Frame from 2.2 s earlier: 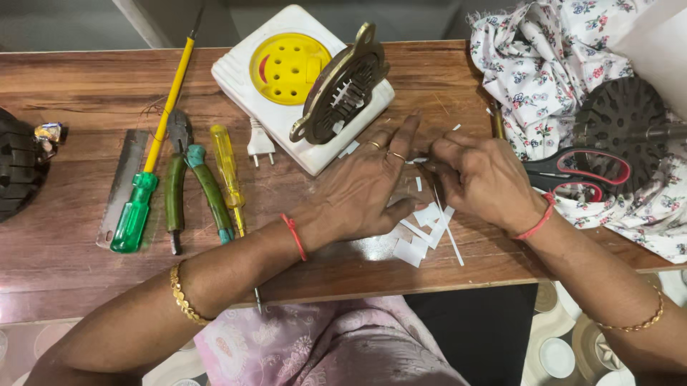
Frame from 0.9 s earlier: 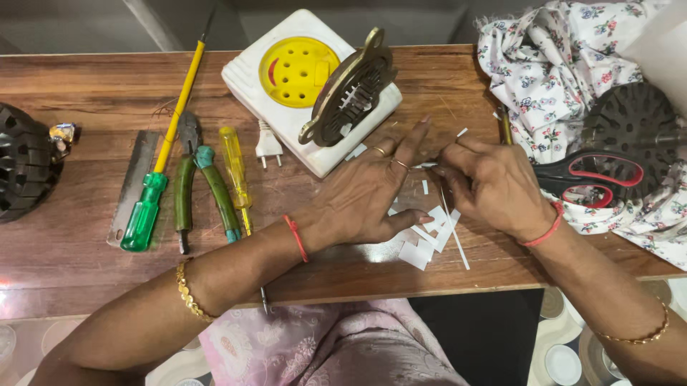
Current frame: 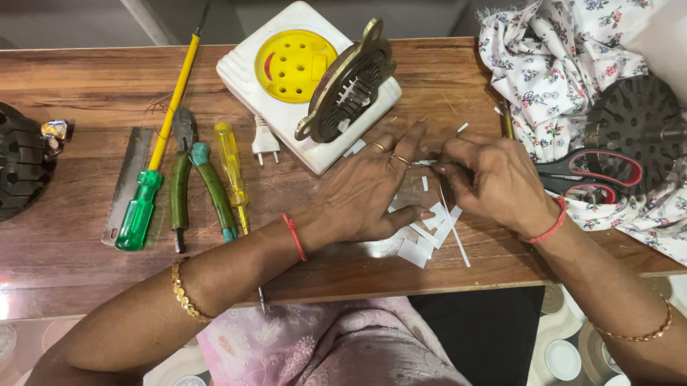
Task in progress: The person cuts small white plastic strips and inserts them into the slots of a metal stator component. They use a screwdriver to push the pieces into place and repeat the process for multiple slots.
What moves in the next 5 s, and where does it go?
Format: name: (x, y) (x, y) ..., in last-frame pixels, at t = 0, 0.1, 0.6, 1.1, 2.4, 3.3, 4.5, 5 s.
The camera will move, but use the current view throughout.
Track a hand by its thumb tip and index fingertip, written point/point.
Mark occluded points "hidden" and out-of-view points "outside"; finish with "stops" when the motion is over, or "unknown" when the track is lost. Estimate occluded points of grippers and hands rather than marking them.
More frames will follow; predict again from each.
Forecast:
small white plastic strip: (424, 163) (424, 162) (424, 165) (422, 162) (407, 156) (412, 145) (411, 153) (409, 154)
left hand: (424, 218)/(417, 117) (425, 216)/(417, 114) (426, 216)/(418, 113) (433, 209)/(417, 112) (389, 176)/(416, 117) (393, 151)/(404, 137) (402, 155)/(406, 153) (400, 158)/(401, 154)
right hand: (448, 167)/(447, 164) (446, 166)/(447, 163) (449, 176)/(450, 165) (449, 166)/(451, 162) (422, 163)/(431, 145) (431, 134)/(423, 142) (424, 152)/(427, 149) (419, 165)/(422, 146)

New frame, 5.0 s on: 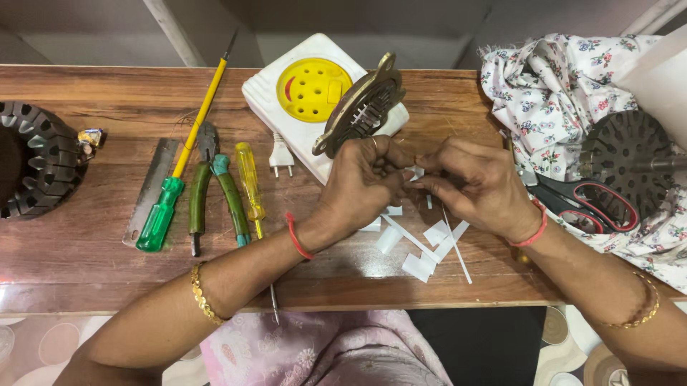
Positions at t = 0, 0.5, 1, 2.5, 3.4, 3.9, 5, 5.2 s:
small white plastic strip: (416, 173) (420, 174) (419, 172) (388, 116) (390, 107) hidden (393, 110) (393, 109)
left hand: (408, 176)/(408, 172) (411, 176)/(413, 172) (407, 183)/(417, 165) (370, 91)/(363, 64) (371, 96)/(371, 69) (357, 107)/(370, 72) stops
right hand: (426, 183)/(428, 166) (427, 182)/(431, 173) (428, 176)/(434, 175) (399, 139)/(391, 129) (384, 138)/(379, 127) (385, 138)/(380, 124) (390, 139)/(392, 136) (390, 140)/(386, 132)

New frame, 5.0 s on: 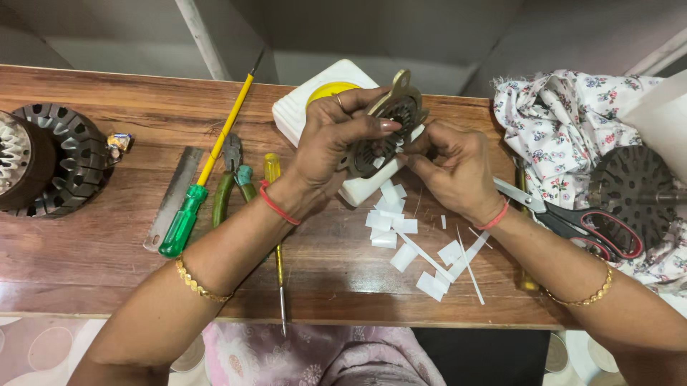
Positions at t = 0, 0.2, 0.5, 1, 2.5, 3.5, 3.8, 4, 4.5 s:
metal stator with mounting ears: (384, 129) (385, 129) (387, 131) (390, 133) (387, 139) (391, 142) stops
left hand: (390, 126)/(402, 97) (390, 127)/(402, 99) (388, 129)/(401, 102) (398, 137)/(408, 102) (388, 140)/(404, 109) (392, 137)/(395, 124) (390, 132)/(395, 125) (390, 129)/(394, 126) (390, 138)/(396, 130)
right hand: (411, 159)/(414, 157) (413, 160)/(409, 152) (410, 159)/(411, 150) (408, 156)/(409, 154) (407, 161)/(429, 154) (410, 162)/(437, 152) (400, 163)/(435, 99) (409, 158)/(425, 93) (397, 172)/(416, 98)

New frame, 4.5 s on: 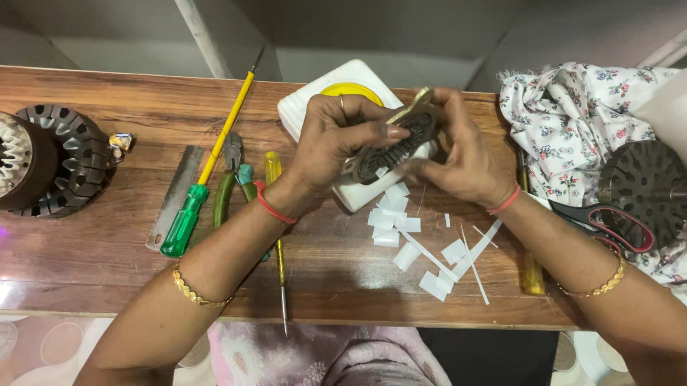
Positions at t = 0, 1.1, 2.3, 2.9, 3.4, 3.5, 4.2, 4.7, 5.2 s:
yellow-handled screwdriver: (528, 225) (528, 225) (528, 225) (528, 225) (528, 225) (515, 238) (550, 259) (516, 240) (512, 228)
white and yellow extension box: (355, 133) (358, 137) (359, 141) (362, 141) (362, 141) (362, 141) (367, 142) stops
left hand: (391, 136)/(397, 127) (375, 137)/(385, 123) (392, 135)/(398, 129) (387, 133)/(397, 125) (386, 134)/(402, 115) (390, 136)/(408, 111) (392, 88)/(407, 81) (383, 96)/(415, 86) (395, 102)/(418, 87)
right hand: (399, 170)/(418, 94) (395, 177)/(412, 117) (405, 145)/(424, 108) (403, 146)/(423, 114) (487, 195)/(513, 179) (492, 222)/(518, 207) (539, 281)/(538, 232) (516, 259)/(493, 213) (503, 237)/(500, 214)

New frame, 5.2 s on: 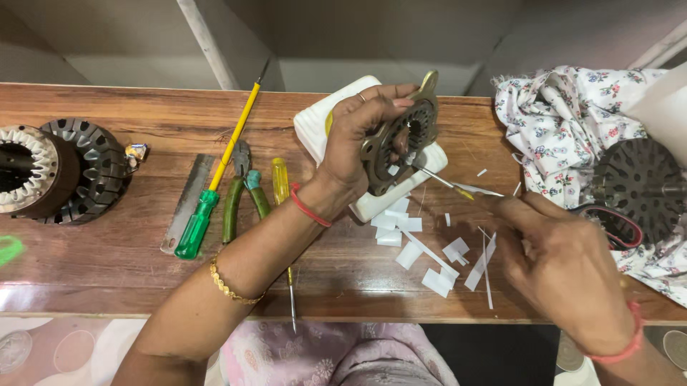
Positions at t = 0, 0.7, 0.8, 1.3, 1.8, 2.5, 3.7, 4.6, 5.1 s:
metal stator with mounting ears: (400, 136) (397, 138) (397, 138) (411, 137) (416, 143) (419, 135) (404, 132) (406, 138) (417, 148)
yellow-handled screwdriver: (499, 212) (494, 219) (491, 220) (491, 209) (489, 221) (478, 199) (520, 218) (494, 218) (474, 214)
white and yellow extension box: (368, 146) (368, 146) (368, 146) (368, 146) (368, 146) (368, 146) (368, 149) (369, 151) (372, 159)
left hand: (395, 106)/(416, 92) (397, 127)/(421, 95) (401, 117)/(426, 105) (400, 147)/(433, 103) (405, 149)/(441, 105) (412, 153)/(449, 95) (390, 123)/(422, 91) (399, 132)/(431, 102) (417, 150)/(446, 121)
right hand: (501, 231)/(497, 209) (485, 239)/(471, 210) (486, 242)/(470, 212) (483, 217)/(470, 196) (472, 211)/(463, 213) (472, 207)/(466, 183) (516, 224)/(498, 193) (479, 226)/(469, 191) (446, 215)/(449, 192)

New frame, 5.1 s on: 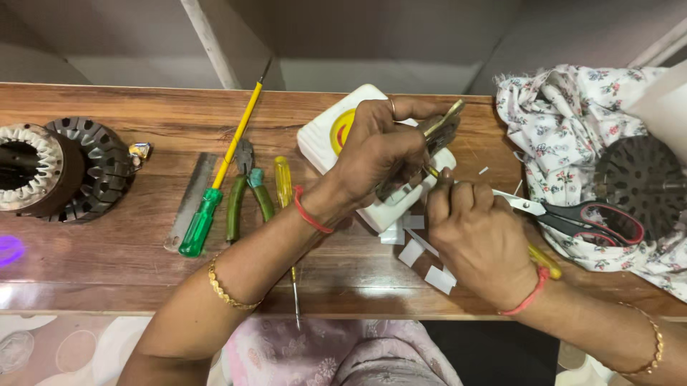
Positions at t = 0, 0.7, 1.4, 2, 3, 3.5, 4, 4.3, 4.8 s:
metal stator with mounting ears: (419, 145) (427, 140) (425, 143) (410, 135) (416, 117) (425, 126) (439, 132) (434, 128) (440, 126)
yellow-handled screwdriver: (478, 209) (474, 198) (474, 203) (467, 191) (512, 198) (529, 220) (514, 218) (505, 223) (487, 213)
white and yellow extension box: (375, 157) (375, 149) (375, 149) (375, 149) (372, 145) (364, 135) stops
left hand: (419, 147)/(447, 118) (419, 150)/(447, 111) (421, 152)/(447, 111) (401, 132)/(430, 102) (431, 113)/(422, 109) (411, 101)/(414, 127) (431, 131)/(435, 112) (429, 134)/(438, 111) (440, 136)/(440, 121)
right hand: (448, 212)/(451, 190) (454, 187)/(446, 190) (450, 201)/(450, 187) (453, 183)/(448, 171) (514, 205)/(502, 172) (522, 229)/(514, 197) (502, 226)/(499, 200) (487, 230)/(478, 195) (468, 215)/(462, 188)

